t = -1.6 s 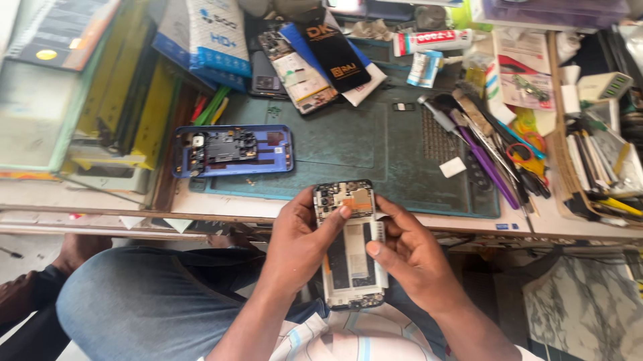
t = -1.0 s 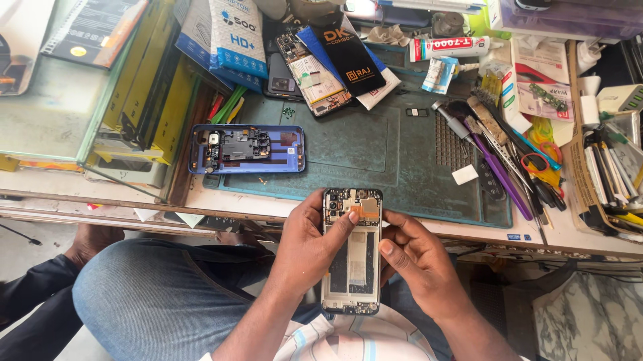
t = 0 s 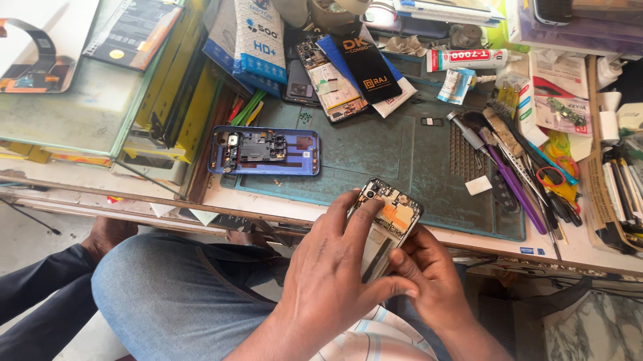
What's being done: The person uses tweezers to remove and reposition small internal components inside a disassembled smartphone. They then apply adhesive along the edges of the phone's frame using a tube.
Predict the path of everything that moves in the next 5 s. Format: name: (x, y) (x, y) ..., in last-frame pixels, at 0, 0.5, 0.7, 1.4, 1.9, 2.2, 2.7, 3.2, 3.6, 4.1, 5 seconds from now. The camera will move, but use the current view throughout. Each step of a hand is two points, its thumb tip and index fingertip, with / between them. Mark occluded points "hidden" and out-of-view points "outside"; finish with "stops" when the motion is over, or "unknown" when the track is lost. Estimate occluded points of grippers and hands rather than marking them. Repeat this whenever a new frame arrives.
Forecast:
disassembled smartphone frame: (380, 233) (356, 232) (332, 223) (328, 226) (320, 230) (321, 233) (322, 232) (320, 227) (354, 183) (381, 164) (382, 166)
T-7000 adhesive tube: (467, 60) (467, 60) (467, 60) (467, 60) (467, 60) (469, 53) (479, 53) (412, 174) (422, 206) (430, 203) (429, 205)
small white tube cap: (514, 58) (514, 58) (514, 58) (514, 58) hidden hidden hidden hidden (475, 216) stops
left hand: (414, 292)/(370, 197) (365, 239)/(369, 194) (306, 202)/(349, 174) (296, 201)/(350, 179) (287, 201)/(347, 184) (290, 204)/(348, 186) (290, 204)/(346, 184) (288, 203)/(343, 185) (321, 162)/(373, 148) (355, 144)/(392, 131) (358, 144)/(390, 131)
right hand: (398, 249)/(387, 226) (420, 248)/(392, 241) (443, 238)/(419, 234) (524, 146)/(525, 149) (521, 75)/(497, 48) (505, 67)/(505, 48) (528, 65)/(530, 49) (477, 187)/(477, 169) (459, 224)/(463, 205) (484, 212)/(480, 210) (480, 215)/(483, 210)

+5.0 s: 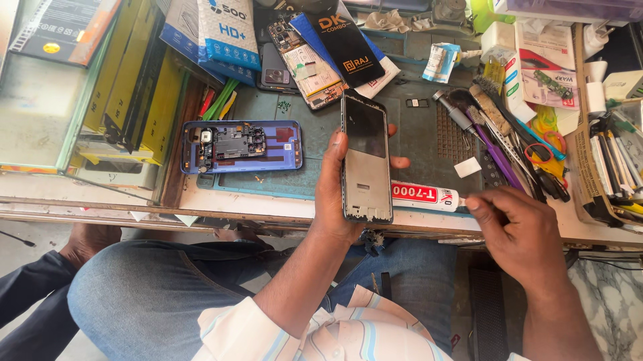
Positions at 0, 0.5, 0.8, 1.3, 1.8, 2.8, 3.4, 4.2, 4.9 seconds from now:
disassembled smartphone frame: (366, 157) (365, 157) (363, 157) (338, 183) (312, 200) (336, 215) (340, 218) stops
T-7000 adhesive tube: (418, 196) (417, 195) (417, 194) (417, 194) (417, 181) (416, 212) (381, 259) (367, 266) (367, 266)
small white tube cap: (464, 202) (468, 201) (507, 188) (446, 151) (439, 153) (425, 156) stops
left hand: (338, 135)/(372, 119) (336, 135)/(374, 117) (333, 139)/(373, 120) (301, 163)/(351, 137) (269, 179)/(326, 148) (302, 183)/(362, 175) (311, 181)/(364, 175) stops
right hand: (470, 201)/(474, 195) (471, 208)/(469, 194) (503, 197)/(506, 180) (449, 158)/(448, 138) (403, 197)/(412, 152) (457, 213)/(432, 195) (410, 274)/(409, 243) (389, 281)/(392, 248) (390, 283)/(390, 249)

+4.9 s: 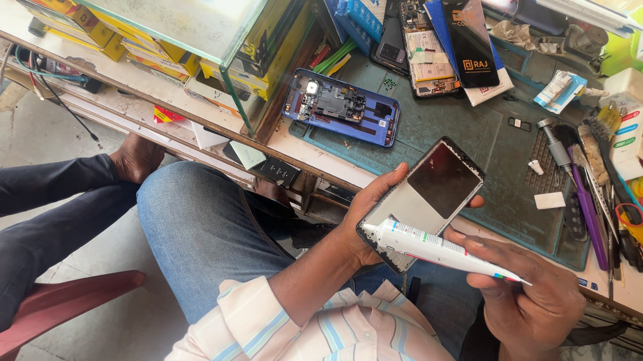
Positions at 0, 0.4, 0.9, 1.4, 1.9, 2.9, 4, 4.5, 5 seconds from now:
disassembled smartphone frame: (420, 204) (421, 203) (422, 204) (422, 204) (422, 204) (422, 208) (430, 223) stops
T-7000 adhesive tube: (442, 252) (443, 250) (445, 246) (450, 242) (455, 238) (467, 230) (486, 225) stops
left hand: (402, 161)/(457, 167) (403, 160)/(458, 166) (400, 158)/(460, 162) (399, 158)/(461, 164) (399, 156)/(458, 167) (405, 164)/(455, 203) (418, 175)/(465, 223) (417, 175)/(461, 216) (416, 176)/(461, 217)
right hand: (468, 273)/(474, 243) (468, 270)/(475, 242) (472, 262)/(478, 234) (478, 258)/(481, 233) (484, 252)/(488, 225) (501, 243)/(500, 224) (529, 237)/(515, 220) stops

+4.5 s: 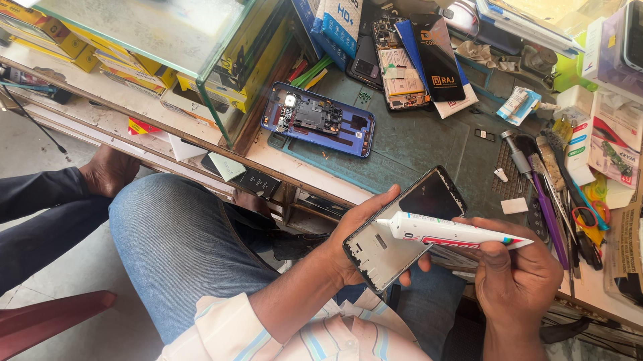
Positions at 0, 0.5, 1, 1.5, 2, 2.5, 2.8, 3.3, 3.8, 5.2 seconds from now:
T-7000 adhesive tube: (454, 233) (457, 232) (463, 232) (468, 229) (468, 228) (474, 224) (476, 221) (487, 219) (494, 216) (510, 207)
left hand: (392, 185)/(434, 223) (391, 186)/(435, 224) (393, 187)/(436, 226) (394, 189)/(435, 227) (395, 189)/(439, 229) (394, 188)/(436, 228) (393, 189)/(436, 226) (396, 188)/(447, 215) (394, 191)/(446, 213) (395, 192)/(444, 211)
right hand: (490, 244)/(481, 228) (493, 243)/(482, 227) (498, 241)/(487, 224) (503, 238)/(490, 225) (505, 235)/(491, 220) (510, 233)/(498, 218) (510, 228)/(500, 216) (521, 224)/(511, 214) (530, 221)/(519, 210) (546, 211)/(529, 206)

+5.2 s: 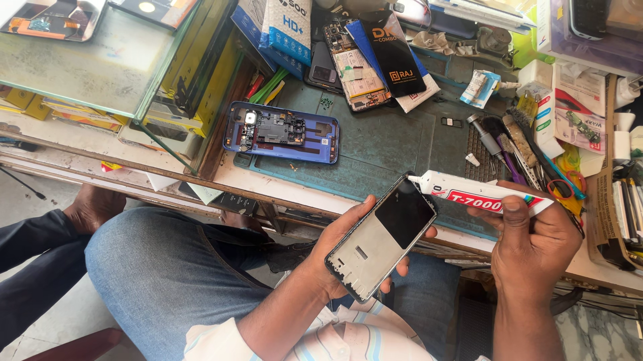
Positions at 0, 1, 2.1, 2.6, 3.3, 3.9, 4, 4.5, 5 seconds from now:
disassembled smartphone frame: (382, 238) (384, 236) (382, 234) (380, 233) (343, 211) (370, 227) (372, 228) (371, 233) (371, 233)
T-7000 adhesive tube: (480, 196) (479, 199) (481, 206) (478, 208) (500, 179) (462, 195) (451, 196) (443, 195) (442, 195)
left hand: (367, 195)/(417, 207) (367, 198)/(409, 203) (366, 195)/(412, 205) (365, 194)/(416, 200) (297, 183)/(364, 149) (336, 201)/(378, 175) (338, 206)/(381, 177) (336, 211)/(376, 176) (339, 214)/(375, 176)
right hand: (513, 197)/(499, 192) (508, 202)/(495, 194) (509, 210)/(498, 205) (511, 212)/(500, 203) (541, 198)/(524, 191) (491, 212)/(487, 194) (481, 211)/(474, 193) (470, 208)/(463, 189) (468, 208)/(459, 191)

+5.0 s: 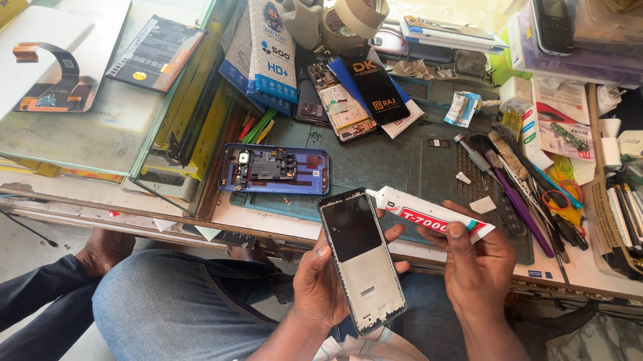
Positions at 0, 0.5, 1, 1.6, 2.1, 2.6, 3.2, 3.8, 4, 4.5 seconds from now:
disassembled smartphone frame: (362, 261) (362, 260) (363, 260) (364, 258) (361, 254) (361, 250) (360, 248) (358, 247) stops
T-7000 adhesive tube: (431, 216) (431, 216) (430, 215) (434, 217) (423, 220) (414, 224) (406, 227) (404, 233) (405, 234) (404, 238)
left hand: (327, 245)/(363, 203) (331, 245)/(361, 202) (331, 242)/(362, 201) (340, 247)/(354, 202) (340, 249)/(346, 202) (341, 249)/(340, 202) (346, 248)/(335, 202) (340, 247)/(333, 202) stops
right hand: (457, 227)/(448, 210) (455, 227)/(447, 209) (455, 227)/(447, 209) (456, 228)/(452, 211) (440, 234)/(441, 217) (429, 239)/(437, 219) (419, 247)/(429, 225) (417, 254)/(427, 232) stops

